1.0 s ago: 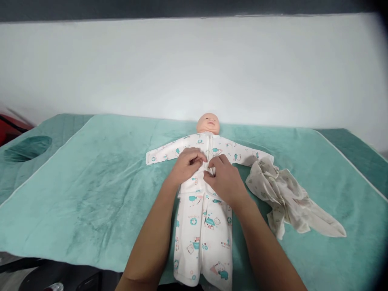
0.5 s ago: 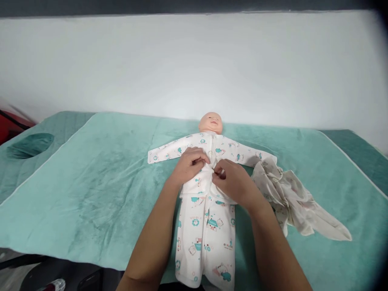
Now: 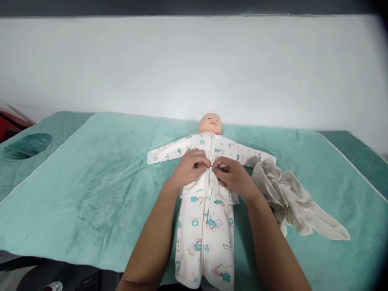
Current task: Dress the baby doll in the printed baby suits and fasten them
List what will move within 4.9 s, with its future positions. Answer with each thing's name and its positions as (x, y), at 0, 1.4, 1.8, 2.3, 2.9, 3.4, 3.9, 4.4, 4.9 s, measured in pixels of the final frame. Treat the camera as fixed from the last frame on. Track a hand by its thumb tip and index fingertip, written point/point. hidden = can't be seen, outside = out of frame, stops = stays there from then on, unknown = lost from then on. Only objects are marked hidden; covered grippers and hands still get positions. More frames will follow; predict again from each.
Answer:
white baby top with teal print: (210, 163) (209, 162) (209, 162) (212, 163) (226, 158) (237, 166) (236, 167) (235, 162) (185, 162)
left hand: (204, 165)/(210, 169) (204, 161)/(208, 167) (204, 162)/(208, 167) (208, 159)/(209, 153) (204, 157)/(198, 155) (183, 144)/(182, 151) (170, 142)/(171, 139) (170, 144)/(171, 146) (183, 146)/(185, 139)
right hand: (215, 170)/(216, 172) (214, 165)/(213, 168) (213, 165)/(213, 167) (228, 162)/(227, 162) (251, 160)/(251, 162) (267, 169)/(267, 167) (252, 171)/(251, 159) (241, 174)/(237, 164) (191, 150)/(186, 146)

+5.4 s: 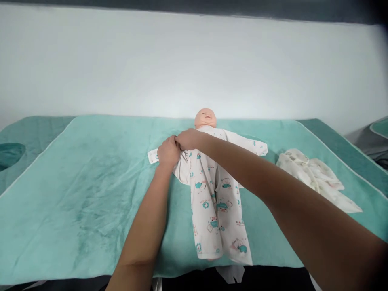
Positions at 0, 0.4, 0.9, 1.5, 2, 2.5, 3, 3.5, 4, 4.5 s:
baby doll: (210, 163) (216, 165) (223, 166) (216, 168) (215, 165) (208, 166) (204, 164) (206, 167) (204, 168) (209, 165)
white baby top with teal print: (187, 162) (187, 164) (190, 168) (185, 167) (247, 159) (245, 157) (249, 159) (251, 159) (250, 161) (253, 165)
left hand: (178, 141)/(178, 138) (171, 147)/(176, 136) (172, 157)/(174, 145) (171, 159)/(164, 151) (233, 143)/(229, 135) (224, 149)/(223, 137) (235, 143)/(235, 141) (235, 144)/(238, 140) (237, 147)/(238, 140) (188, 154)/(186, 151)
right hand: (183, 148)/(184, 148) (184, 147)/(179, 144) (190, 142)/(187, 139) (225, 139)/(220, 130) (258, 148)/(260, 148) (265, 145)/(263, 146) (250, 150)/(255, 152) (265, 143)/(266, 149) (262, 145)/(261, 147) (255, 153)/(252, 150)

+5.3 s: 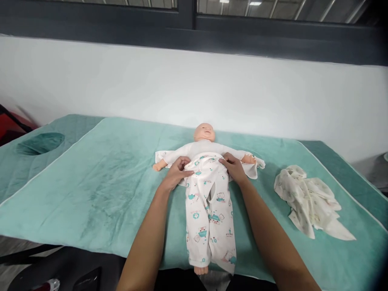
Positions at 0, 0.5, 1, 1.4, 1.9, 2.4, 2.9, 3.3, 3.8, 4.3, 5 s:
white baby pants with teal print: (209, 205) (209, 211) (211, 218) (210, 229) (210, 242) (216, 246) (217, 271) outside outside hidden (162, 196)
left hand: (194, 172)/(190, 163) (194, 182)/(193, 171) (193, 189)/(189, 189) (190, 206)/(187, 211) (197, 240)/(192, 232) (213, 288)/(199, 231) outside/(205, 266) outside (151, 289)/(178, 231) unknown
right hand: (220, 160)/(228, 166) (223, 180)/(226, 171) (225, 186)/(228, 182) (227, 207)/(234, 211) (226, 232)/(235, 232) (228, 272)/(231, 242) (231, 275)/(232, 266) outside (302, 278)/(265, 235) (251, 64)/(219, 97) (211, 159)/(214, 161)

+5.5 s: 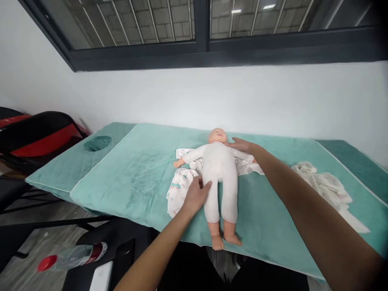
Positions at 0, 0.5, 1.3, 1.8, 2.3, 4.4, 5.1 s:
baby doll: (219, 169) (216, 161) (157, 146) stops
white baby top with teal print: (244, 165) (244, 165) (244, 165) (218, 165) (242, 177) hidden hidden
white baby pants with teal print: (181, 191) (181, 191) (181, 191) (190, 191) (228, 173) hidden hidden
cream baby top with faint print: (327, 192) (327, 192) (327, 192) (327, 192) (327, 192) (327, 192) (305, 190)
left hand: (211, 180)/(208, 178) (210, 167)/(214, 168) (149, 152)/(151, 156) (182, 181)/(191, 174) (219, 162)/(224, 156) (175, 227)/(168, 221) (206, 163)/(208, 161)
right hand: (226, 145)/(232, 138) (220, 137)/(216, 135) (174, 133)/(177, 131) (217, 160)/(220, 159) (229, 179)/(229, 165) (284, 197)/(278, 192) (303, 178)/(312, 181)

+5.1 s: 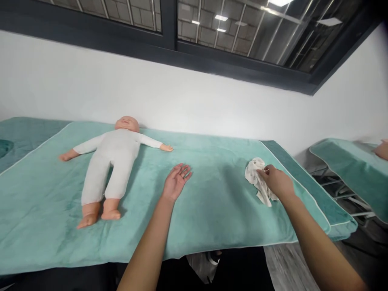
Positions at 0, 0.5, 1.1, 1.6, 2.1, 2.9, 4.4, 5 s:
cream baby top with faint print: (261, 181) (267, 178) (198, 192) (206, 183) (201, 184) (208, 181) (200, 172) (200, 169)
left hand: (181, 168)/(182, 166) (181, 168)/(183, 166) (178, 168)/(190, 166) (179, 173)/(177, 162) (173, 167)/(174, 163) (191, 157)/(196, 142) (175, 151)/(171, 152) (226, 189)/(224, 182)
right hand: (259, 172)/(264, 173) (260, 155)/(264, 155) (201, 180)/(199, 165) (241, 176)/(243, 167) (231, 178)/(228, 168) (195, 155)/(198, 155) (221, 154)/(220, 152) (236, 160)/(233, 160)

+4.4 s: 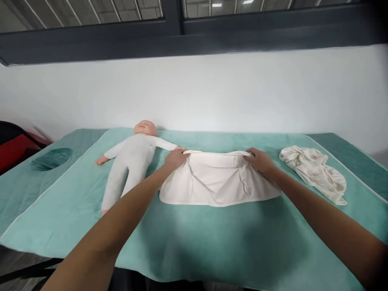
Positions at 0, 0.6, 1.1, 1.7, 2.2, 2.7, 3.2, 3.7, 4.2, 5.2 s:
cream baby top with faint print: (218, 178) (216, 176) (217, 177) (218, 179) (221, 180) (217, 183) (213, 185) stops
left hand: (189, 154)/(186, 155) (252, 206)/(249, 195) (261, 217)/(256, 216) (222, 213)/(228, 207) (194, 205)/(199, 201) (190, 212)/(194, 211) (162, 178)/(160, 177) (152, 169)/(152, 165) (154, 171)/(157, 166) (112, 172)/(107, 169)
right hand: (245, 157)/(245, 153) (268, 165)/(263, 164) (278, 151)/(275, 148) (273, 149)/(270, 147) (240, 209)/(241, 200) (259, 207)/(252, 209) (255, 214)/(244, 215) (188, 182)/(193, 168) (192, 176)/(196, 163) (168, 155)/(169, 155)

